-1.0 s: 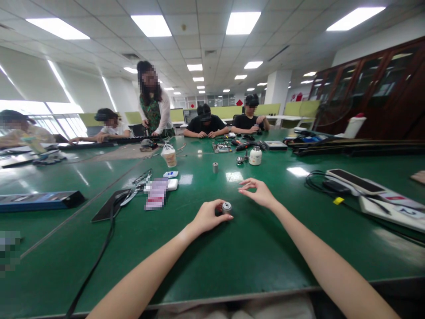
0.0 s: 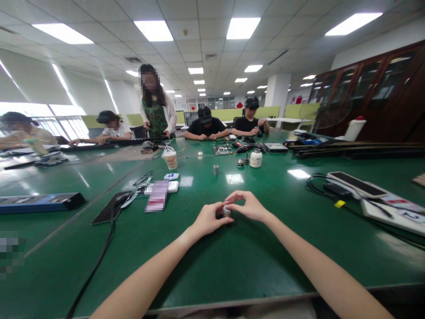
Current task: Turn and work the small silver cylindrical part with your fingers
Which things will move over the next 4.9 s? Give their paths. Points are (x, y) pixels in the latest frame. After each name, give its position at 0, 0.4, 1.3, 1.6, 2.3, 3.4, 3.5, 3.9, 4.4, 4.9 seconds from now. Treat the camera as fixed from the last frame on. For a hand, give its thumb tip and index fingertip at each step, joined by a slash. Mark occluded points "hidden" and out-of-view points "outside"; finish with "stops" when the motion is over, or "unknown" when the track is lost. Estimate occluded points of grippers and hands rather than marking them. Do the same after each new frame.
right hand: (226, 207)/(225, 202) (226, 206)/(225, 203) (224, 206)/(227, 205) (227, 208)/(226, 206) (224, 208)/(227, 207) (241, 199)/(239, 196) (241, 199)/(239, 195) (232, 201)/(230, 194) (227, 203)/(226, 202) (225, 207)/(226, 204)

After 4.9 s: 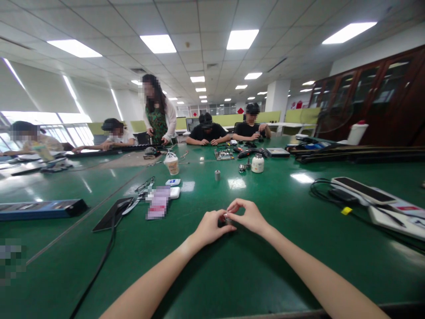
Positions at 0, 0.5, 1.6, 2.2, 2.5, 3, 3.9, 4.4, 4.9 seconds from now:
right hand: (227, 215)/(228, 211) (229, 215)/(227, 210) (228, 215)/(229, 212) (232, 205)/(234, 203) (240, 204)/(239, 202) (234, 208)/(235, 204) (227, 214)/(230, 212) (229, 216)/(227, 208) (227, 212)/(229, 203)

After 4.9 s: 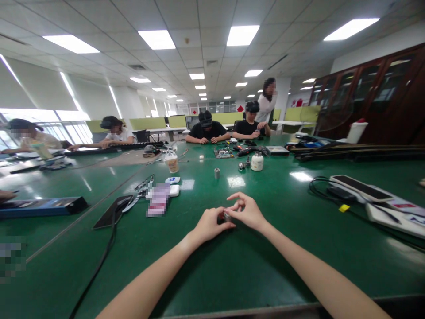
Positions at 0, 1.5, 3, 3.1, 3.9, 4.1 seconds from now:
left hand: (235, 227)/(231, 217) (235, 226)/(231, 218) (236, 226)/(231, 218) (236, 226)/(231, 218) (235, 226)/(231, 203) (234, 226)/(231, 206)
right hand: (226, 210)/(228, 200) (227, 211)/(227, 207) (228, 212)/(230, 206) (228, 213)/(229, 208) (236, 202)/(235, 195) (231, 208)/(228, 204)

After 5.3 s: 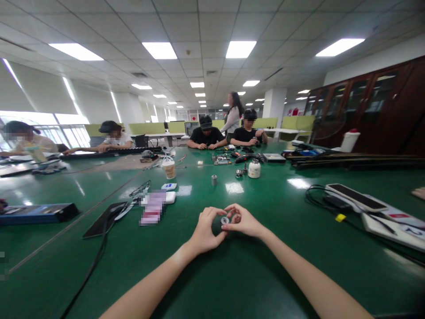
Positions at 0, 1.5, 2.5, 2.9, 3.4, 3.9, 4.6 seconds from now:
left hand: (224, 231)/(226, 215) (221, 217)/(221, 213) (222, 219)/(220, 211) (214, 212)/(211, 207) (219, 215)/(218, 214) (220, 217)/(220, 216) (221, 220)/(222, 215)
right hand: (223, 229)/(225, 212) (218, 235)/(221, 230) stops

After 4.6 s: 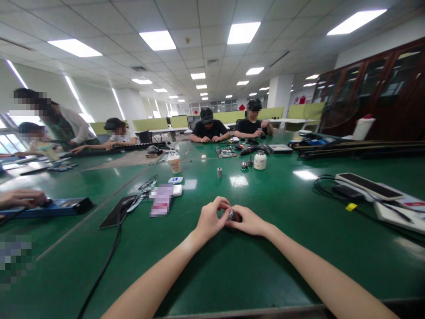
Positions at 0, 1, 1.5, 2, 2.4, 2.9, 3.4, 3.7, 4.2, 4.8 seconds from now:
left hand: (228, 211)/(230, 206) (230, 211)/(226, 197) (231, 213)/(230, 195) (232, 212)/(231, 199) (230, 211)/(230, 203) (232, 212)/(228, 201) (227, 208)/(228, 203) (220, 206)/(219, 202) (224, 207)/(228, 208) (223, 210)/(229, 210)

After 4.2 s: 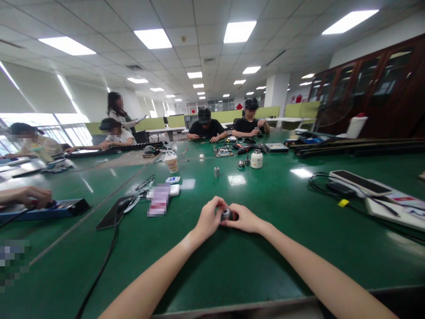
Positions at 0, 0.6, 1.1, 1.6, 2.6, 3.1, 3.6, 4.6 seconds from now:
small silver cylindrical part: (226, 215) (226, 215) (226, 212) (225, 215) (224, 207) (223, 204) stops
left hand: (221, 206)/(225, 207) (221, 209)/(226, 209) (231, 216)/(228, 202) (234, 223)/(231, 211) (231, 217)/(227, 202) (228, 209)/(225, 203) (223, 206)/(221, 193) (212, 196)/(213, 196)
right hand: (222, 225)/(227, 220) (222, 225)/(225, 218) (231, 220)/(226, 209) (225, 211)/(223, 206) (242, 199)/(243, 202) unknown

